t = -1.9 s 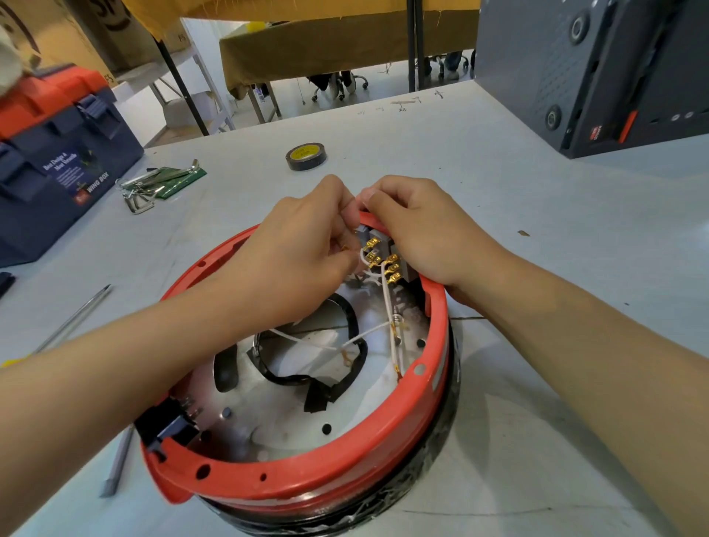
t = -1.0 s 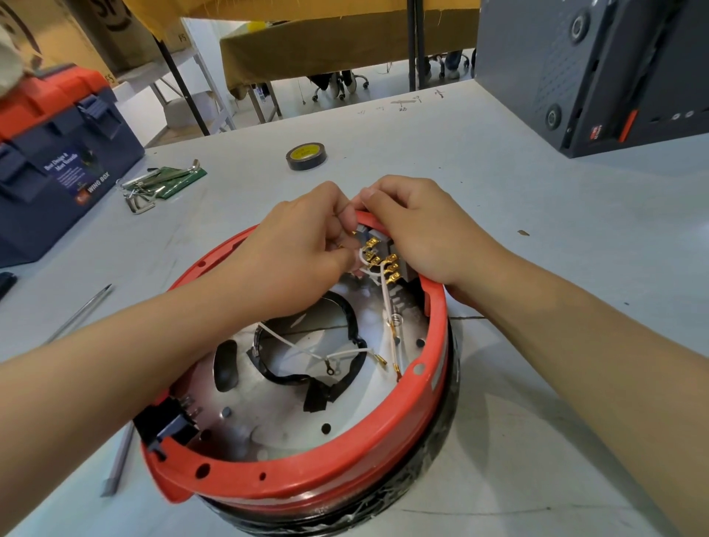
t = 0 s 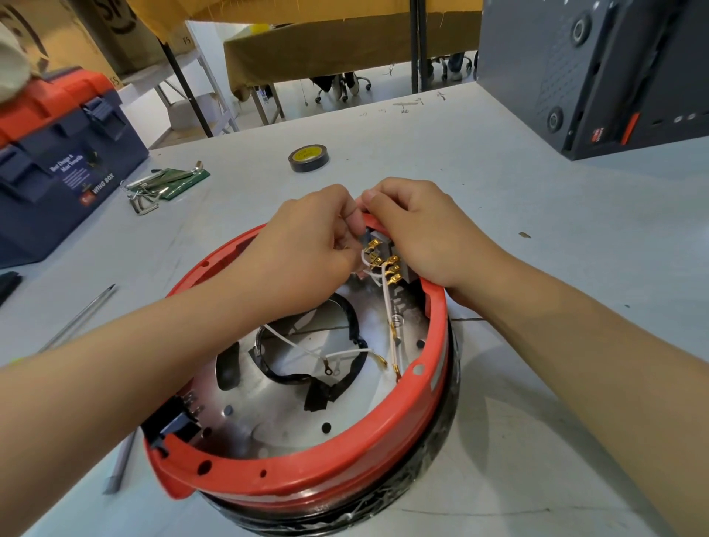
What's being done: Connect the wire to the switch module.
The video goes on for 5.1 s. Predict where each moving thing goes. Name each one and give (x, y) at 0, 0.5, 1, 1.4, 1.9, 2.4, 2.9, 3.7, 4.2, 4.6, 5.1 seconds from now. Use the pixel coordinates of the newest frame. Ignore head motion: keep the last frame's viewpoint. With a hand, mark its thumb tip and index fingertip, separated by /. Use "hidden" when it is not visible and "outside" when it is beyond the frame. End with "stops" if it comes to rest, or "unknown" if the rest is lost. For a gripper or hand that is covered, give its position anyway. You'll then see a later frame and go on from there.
white wire with brass terminals: (279, 335) (299, 339) (311, 335) (312, 335) (314, 332) (316, 330) (296, 337) (296, 350) (294, 351) (295, 342) (301, 347)
left hand: (354, 250)/(363, 236) (364, 270)/(364, 233) (362, 258)/(359, 234) (364, 265)/(359, 236) (361, 260)/(359, 240) (354, 258)/(362, 240) (338, 264)/(345, 234) (332, 261)/(323, 259) (335, 269)/(331, 276) (339, 262)/(338, 269) (339, 255)/(333, 266)
right hand: (364, 187)/(351, 216) (365, 188)/(348, 208) (372, 190)/(348, 208) (387, 178)/(372, 213) (391, 169)/(380, 206) (389, 169)/(383, 207) (384, 180)/(376, 211) (383, 178)/(375, 208) (383, 179)/(374, 207) (374, 185)/(368, 213) (370, 194)/(350, 211)

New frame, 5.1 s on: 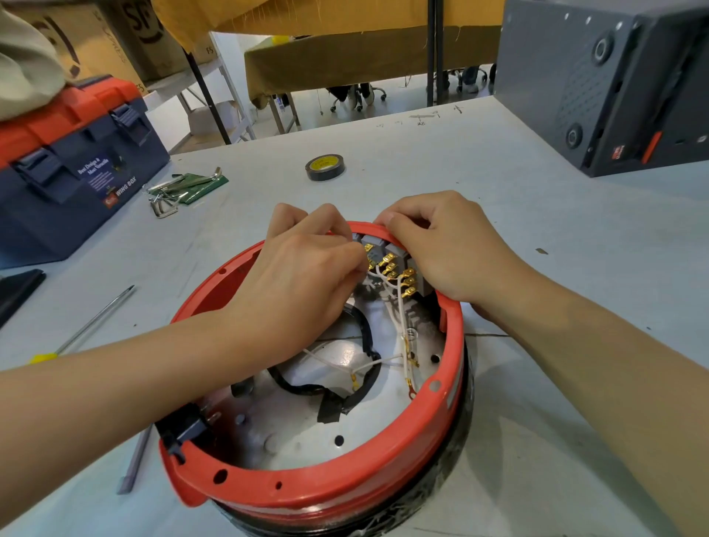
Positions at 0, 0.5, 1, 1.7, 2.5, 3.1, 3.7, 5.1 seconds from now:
white wire with brass terminals: (315, 357) (313, 354) (302, 342) (300, 339) (291, 329) (286, 328) (283, 329) (299, 349)
left hand: (355, 265)/(349, 276) (356, 267)/(354, 272) (369, 265)/(346, 259) (372, 264)/(344, 257) (333, 284)/(326, 247) (339, 278)/(334, 273) (338, 279)/(338, 283) (321, 278)/(336, 271)
right hand: (388, 206)/(368, 222) (386, 207)/(368, 222) (388, 208)/(370, 226) (388, 209)/(369, 224) (386, 210)/(369, 221) (387, 211)/(370, 221) (384, 213)/(369, 219) (330, 240)/(340, 243)

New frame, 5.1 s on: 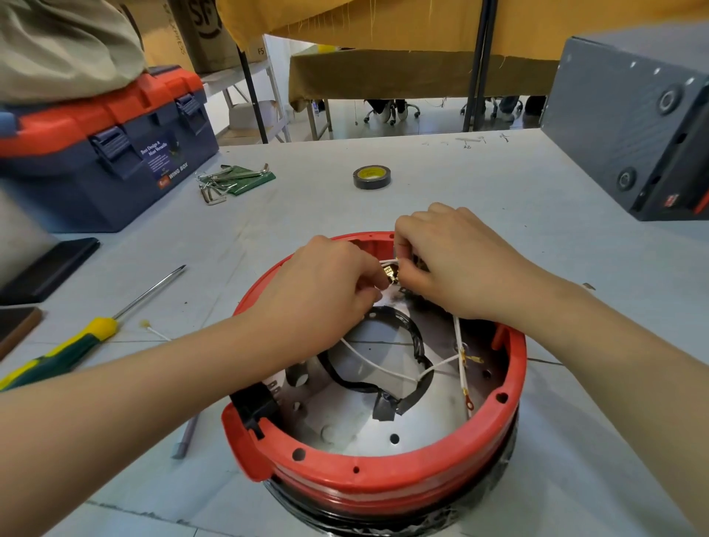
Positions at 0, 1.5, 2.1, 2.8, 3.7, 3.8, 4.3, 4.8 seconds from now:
white wire with brass terminals: (350, 348) (355, 340) (342, 330) (351, 338) (352, 329) (352, 330) (351, 329) (349, 324)
left hand: (380, 283)/(393, 278) (386, 275)/(389, 280) (388, 282)/(402, 286) (396, 277)/(405, 289) (401, 273)/(399, 280) stops
right hand: (393, 249)/(400, 253) (404, 246)/(397, 255) (401, 240)/(393, 226) stops

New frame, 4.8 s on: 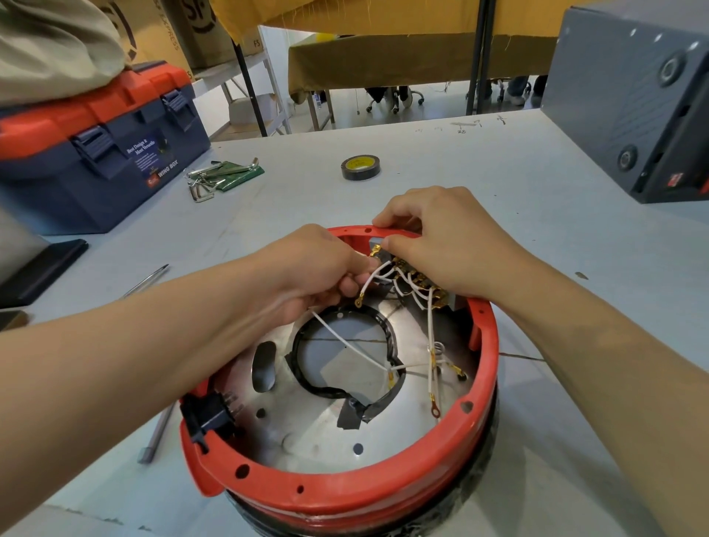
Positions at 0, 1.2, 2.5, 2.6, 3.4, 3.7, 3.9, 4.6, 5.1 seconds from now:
left hand: (375, 266)/(374, 275) (370, 278)/(371, 281) (365, 274)/(372, 274) (367, 274)/(374, 272) (371, 272)/(369, 286) (359, 263)/(360, 277) (372, 260)/(348, 268) (374, 266)/(343, 263) (376, 261)/(345, 261)

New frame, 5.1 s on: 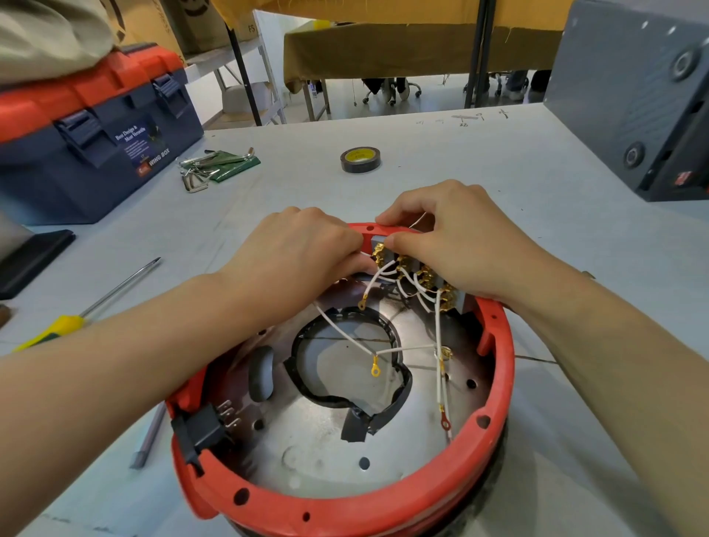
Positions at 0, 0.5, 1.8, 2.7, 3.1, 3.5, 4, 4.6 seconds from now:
round red appliance base with switches: (343, 384) (344, 383) (350, 387) (334, 395) stops
white wire with brass terminals: (327, 317) (329, 318) (314, 283) (306, 302) (296, 306) (284, 312) (284, 315) (250, 308)
left hand: (382, 258)/(348, 257) (384, 252)/(347, 259) (281, 277)/(314, 262) (300, 271)/(299, 273) (299, 266)/(303, 262) (299, 267)/(304, 265) (300, 271)/(308, 262) (239, 325)/(237, 289)
right hand: (381, 233)/(367, 216) (381, 232)/(368, 218) (365, 230)/(345, 224) (389, 331)/(359, 351) (341, 368)/(304, 374) (277, 366)/(263, 363) (254, 365)/(262, 376) (242, 373)/(218, 384)

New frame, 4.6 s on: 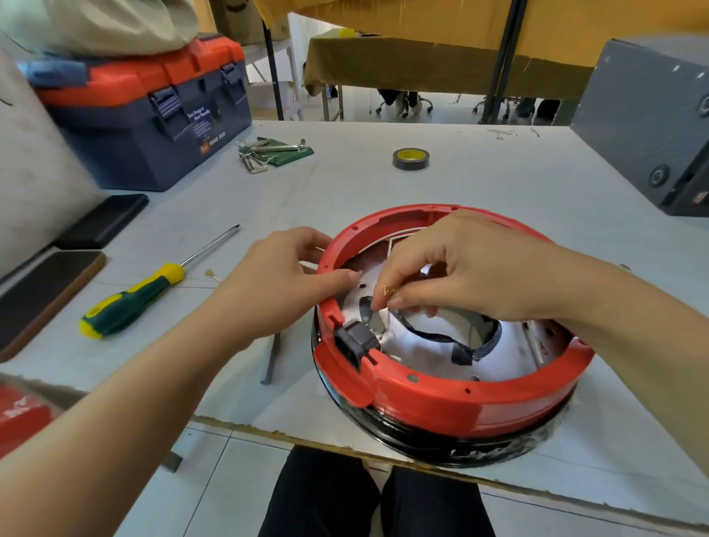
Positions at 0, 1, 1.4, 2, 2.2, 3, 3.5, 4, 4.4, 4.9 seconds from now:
round red appliance base with switches: (446, 330) (476, 328) (478, 329) (478, 328) (477, 328) (475, 328) (465, 322) (467, 321) (452, 336) (451, 331)
white wire with brass terminals: (390, 252) (391, 289) (385, 293) (384, 293) (383, 294) (379, 293) (426, 248) stops
left hand: (361, 272)/(348, 247) (382, 238)/(399, 221) (381, 239)/(398, 223) (381, 239)/(398, 222) (380, 238)/(398, 223) (382, 235)/(402, 221) (397, 216)/(394, 221) (387, 285)/(360, 251) (357, 240)/(379, 221) (389, 222)/(395, 204)
right hand: (383, 301)/(366, 307) (383, 286)/(389, 298) (380, 288)/(390, 301) (382, 289)/(385, 302) (380, 288)/(385, 300) (379, 286)/(381, 299) (429, 239)/(415, 218) (437, 231)/(423, 212) (488, 225)/(489, 211) (477, 210)/(457, 198)

